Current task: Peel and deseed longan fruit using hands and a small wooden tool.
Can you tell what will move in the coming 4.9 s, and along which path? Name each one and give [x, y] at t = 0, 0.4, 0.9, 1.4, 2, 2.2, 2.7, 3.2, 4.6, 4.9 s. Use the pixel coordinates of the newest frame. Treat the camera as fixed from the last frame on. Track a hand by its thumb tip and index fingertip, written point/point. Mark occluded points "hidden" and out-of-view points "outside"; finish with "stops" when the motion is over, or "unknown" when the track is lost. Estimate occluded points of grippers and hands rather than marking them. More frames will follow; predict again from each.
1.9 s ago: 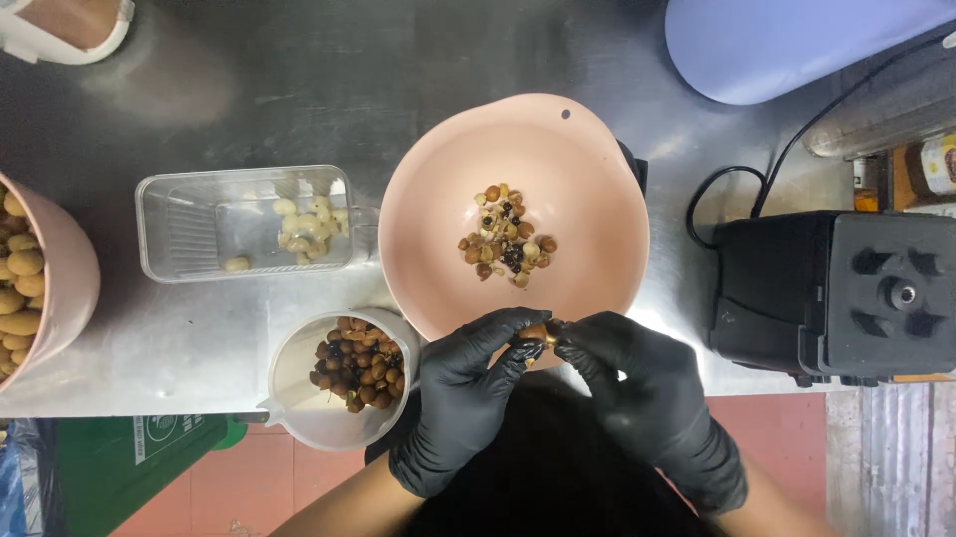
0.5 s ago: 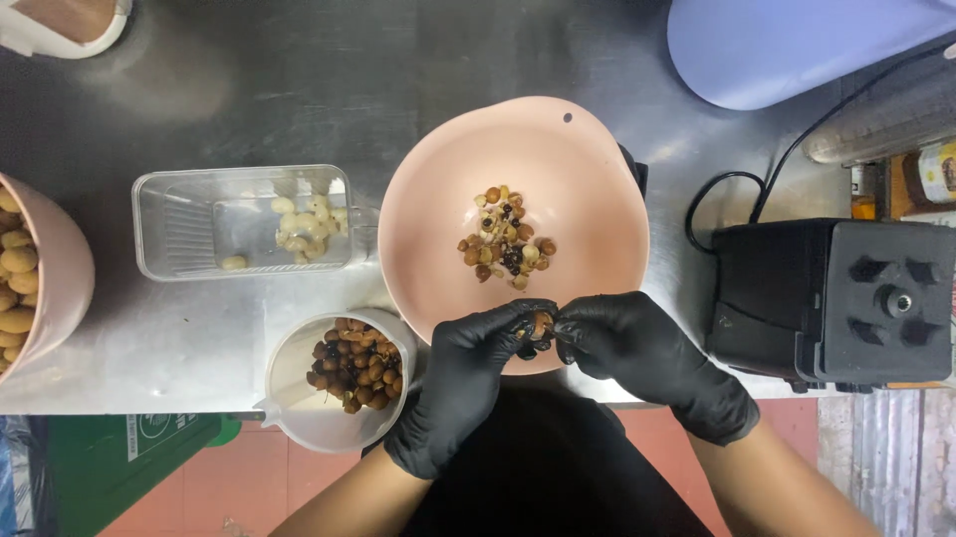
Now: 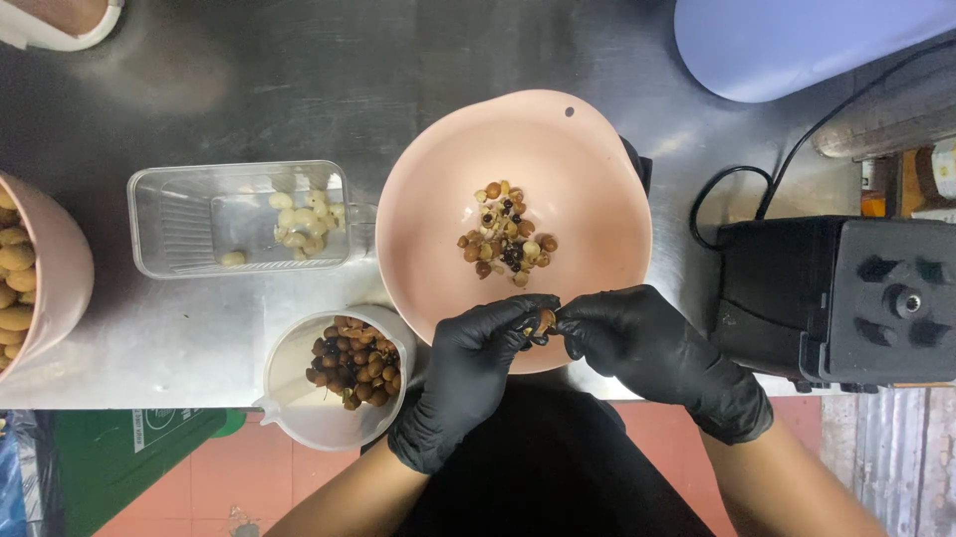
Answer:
thin wooden pitting stick: hidden [578, 334] [570, 317] [575, 328] [601, 362] [603, 374] [550, 291] [519, 310] [559, 285] [543, 291]
longan fruit: [544, 321] [538, 316] [539, 303] [537, 307] [539, 317] [521, 304] [519, 299] [504, 305] hidden hidden
left hand: [528, 330]/[544, 302] [529, 317]/[549, 303] [539, 314]/[547, 291] [531, 326]/[549, 292] [528, 324]/[551, 298] [513, 308]/[530, 281] [502, 314]/[513, 283] [503, 312]/[505, 265] [361, 355]/[356, 344] [357, 350]/[354, 327]
right hand: [571, 331]/[566, 335] [570, 324]/[564, 337] [570, 305]/[571, 322] [573, 317]/[560, 324] [565, 325]/[554, 339] [563, 326]/[553, 338] [540, 300]/[528, 290] [514, 322]/[505, 295] [564, 298]/[556, 291] [558, 315]/[538, 290]

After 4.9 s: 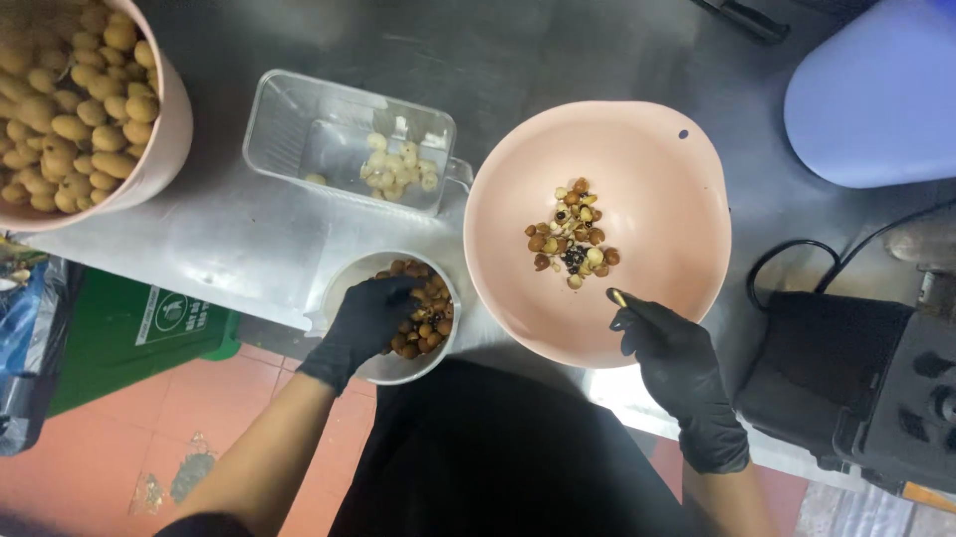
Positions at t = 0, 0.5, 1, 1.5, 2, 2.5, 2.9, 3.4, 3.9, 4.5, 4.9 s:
thin wooden pitting stick: [621, 301] [626, 353] [666, 373] [662, 386] [690, 372] [681, 373] [685, 366] hidden hidden [618, 297] [614, 280]
longan fruit: hidden [538, 288] [560, 310] [564, 325] [563, 314] [571, 321] [566, 306] [568, 316] [561, 299] [559, 278] [570, 281]
left hand: [414, 307]/[416, 285] [548, 310]/[557, 265] [571, 334]/[590, 298] [573, 349]/[595, 315] [581, 330]/[600, 299] [596, 344]/[618, 303] [577, 328]/[592, 288] [577, 330]/[597, 299] [553, 306]/[584, 279] [563, 268]/[584, 256] [579, 281]/[593, 260]
right hand: [630, 328]/[615, 298] [591, 341]/[600, 309] [603, 351]/[607, 322] [603, 358]/[600, 333] [618, 355]/[611, 319] [622, 346]/[622, 323] [618, 336]/[619, 309] [620, 350]/[604, 337] [606, 311]/[582, 301] [639, 312]/[619, 308] [593, 295]/[599, 267]

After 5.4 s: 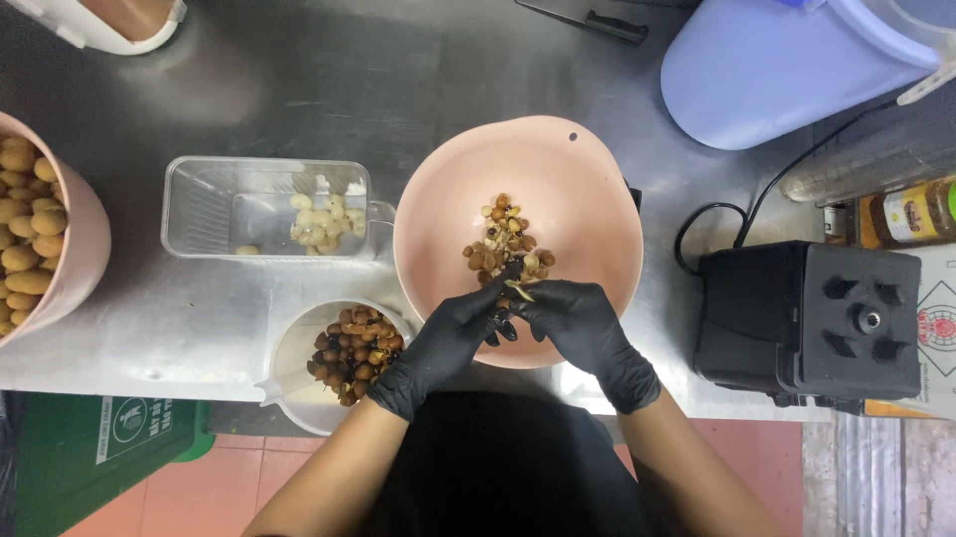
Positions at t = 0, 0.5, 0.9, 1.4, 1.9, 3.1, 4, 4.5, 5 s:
thin wooden pitting stick: [524, 294] [530, 297] [552, 373] [550, 349] [558, 355] [550, 314] [511, 329] [589, 354] [601, 371]
longan fruit: [506, 306] [514, 314] [520, 314] [506, 310] [509, 308] [263, 245] stops
longan fruit: hidden hidden hidden hidden hidden hidden [424, 310] [516, 312] [526, 336]
left hand: [506, 316]/[514, 270] [502, 326]/[513, 286] [506, 325]/[526, 296] [499, 316]/[505, 294] [508, 311]/[517, 292] [358, 340]/[357, 322] [409, 319]/[419, 297] [507, 327]/[522, 299] [520, 355]/[526, 322]
right hand: [523, 309]/[514, 297] [528, 313]/[518, 314] [535, 311]/[521, 308] [513, 318]/[509, 317] [529, 316]/[523, 317] [538, 315]/[543, 306] [510, 341]/[496, 309] [545, 339]/[550, 313] [548, 357]/[556, 343]

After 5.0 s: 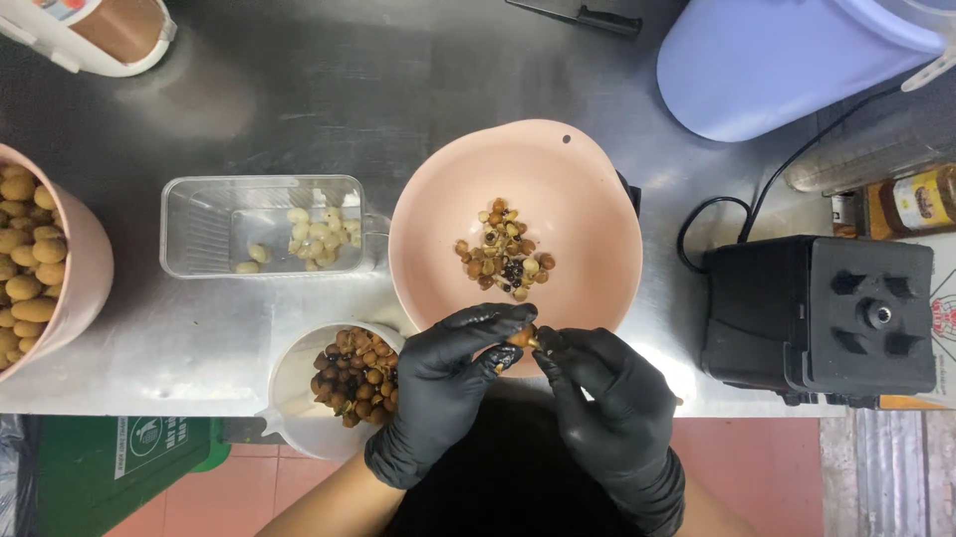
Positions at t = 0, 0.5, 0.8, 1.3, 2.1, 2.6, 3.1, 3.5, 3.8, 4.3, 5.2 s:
thin wooden pitting stick: [597, 370] [550, 354] [548, 365] [638, 355] [644, 330] [555, 299] [567, 280] [565, 294] [562, 293] [563, 306] [562, 321]
longan fruit: [521, 336] [522, 338] [524, 353] [536, 335] [534, 316] [536, 298] [510, 281] [521, 292] [524, 299] [529, 303] [537, 314]
left hand: [516, 355]/[520, 322] [530, 358]/[536, 311] [534, 368]/[533, 320] [521, 339]/[530, 304] [523, 327]/[535, 290] [529, 313]/[543, 278] [504, 290]/[517, 265] [509, 307]/[519, 269] [514, 314]/[526, 267] [531, 324]/[537, 259] [533, 326]/[549, 284]
right hand: [544, 357]/[550, 343] [559, 369]/[566, 347] [560, 382]/[563, 364] [573, 358]/[572, 339] [576, 331]/[553, 306] [582, 312]/[556, 298] [574, 300]/[567, 290] [542, 310]/[539, 292] [547, 307]/[541, 290] [541, 308]/[540, 290] [544, 321]/[545, 302]

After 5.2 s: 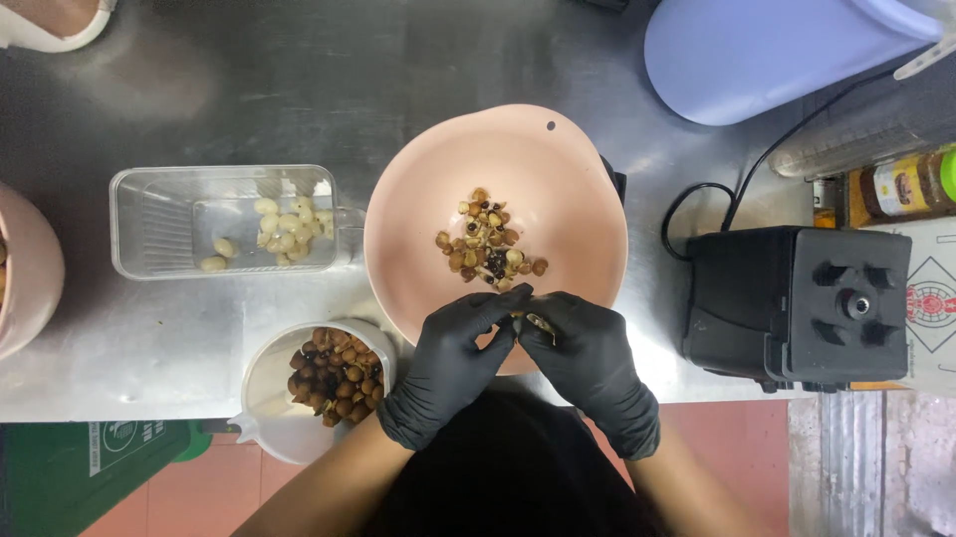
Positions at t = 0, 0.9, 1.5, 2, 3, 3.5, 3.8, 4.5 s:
thin wooden pitting stick: [542, 325] [574, 331] [552, 275] [533, 297] [557, 348] [580, 352] [592, 360] hidden
longan fruit: [517, 318] [494, 291] hidden hidden hidden hidden hidden hidden
longan fruit: hidden hidden hidden hidden [473, 310] [489, 319] [499, 329] [521, 339]
left hand: [513, 329]/[529, 286] [490, 304]/[498, 276] [246, 327]/[252, 304] [362, 356]/[360, 362] [448, 323]/[485, 288] [482, 330]/[501, 294] [490, 338]/[507, 308] [510, 352]/[531, 316]
right hand: [524, 326]/[524, 305] [544, 301]/[535, 298] [547, 283]/[549, 300] [516, 302]/[516, 284] [530, 343]/[529, 308] [526, 346]/[528, 321] [541, 354]/[532, 338] [544, 353]/[548, 332]

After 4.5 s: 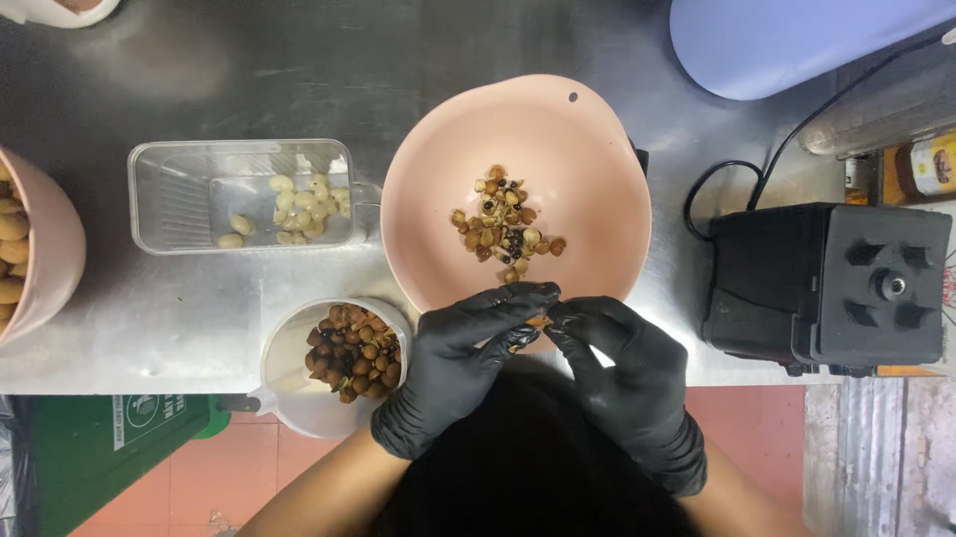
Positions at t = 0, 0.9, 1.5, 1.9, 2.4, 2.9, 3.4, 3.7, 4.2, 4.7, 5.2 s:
thin wooden pitting stick: hidden [620, 334] [605, 312] [598, 303] [579, 290] [571, 288] [581, 288] [595, 279] [584, 296] [585, 337] [566, 299]
longan fruit: [536, 319] [526, 313] [536, 296] [514, 276] [534, 284] [531, 285] [528, 297] [519, 304] [537, 312] [543, 293] [482, 258]
left hand: [525, 332]/[547, 295] [524, 337]/[534, 292] [522, 314]/[541, 269] [511, 292]/[520, 254] [537, 304]/[541, 260] [522, 295]/[529, 255] [525, 303]/[525, 274] [521, 306]/[532, 287] [522, 322]/[532, 294] [527, 318]/[550, 281] [471, 267]/[466, 244]
right hand: [559, 333]/[563, 311] [563, 342]/[557, 319] [572, 314]/[557, 289] [572, 306]/[563, 287] [559, 297]/[551, 279] [552, 294]/[540, 277] [549, 302]/[543, 286] [560, 290]/[557, 277] [558, 303]/[545, 290] [563, 298]/[551, 289] [536, 286]/[544, 271]

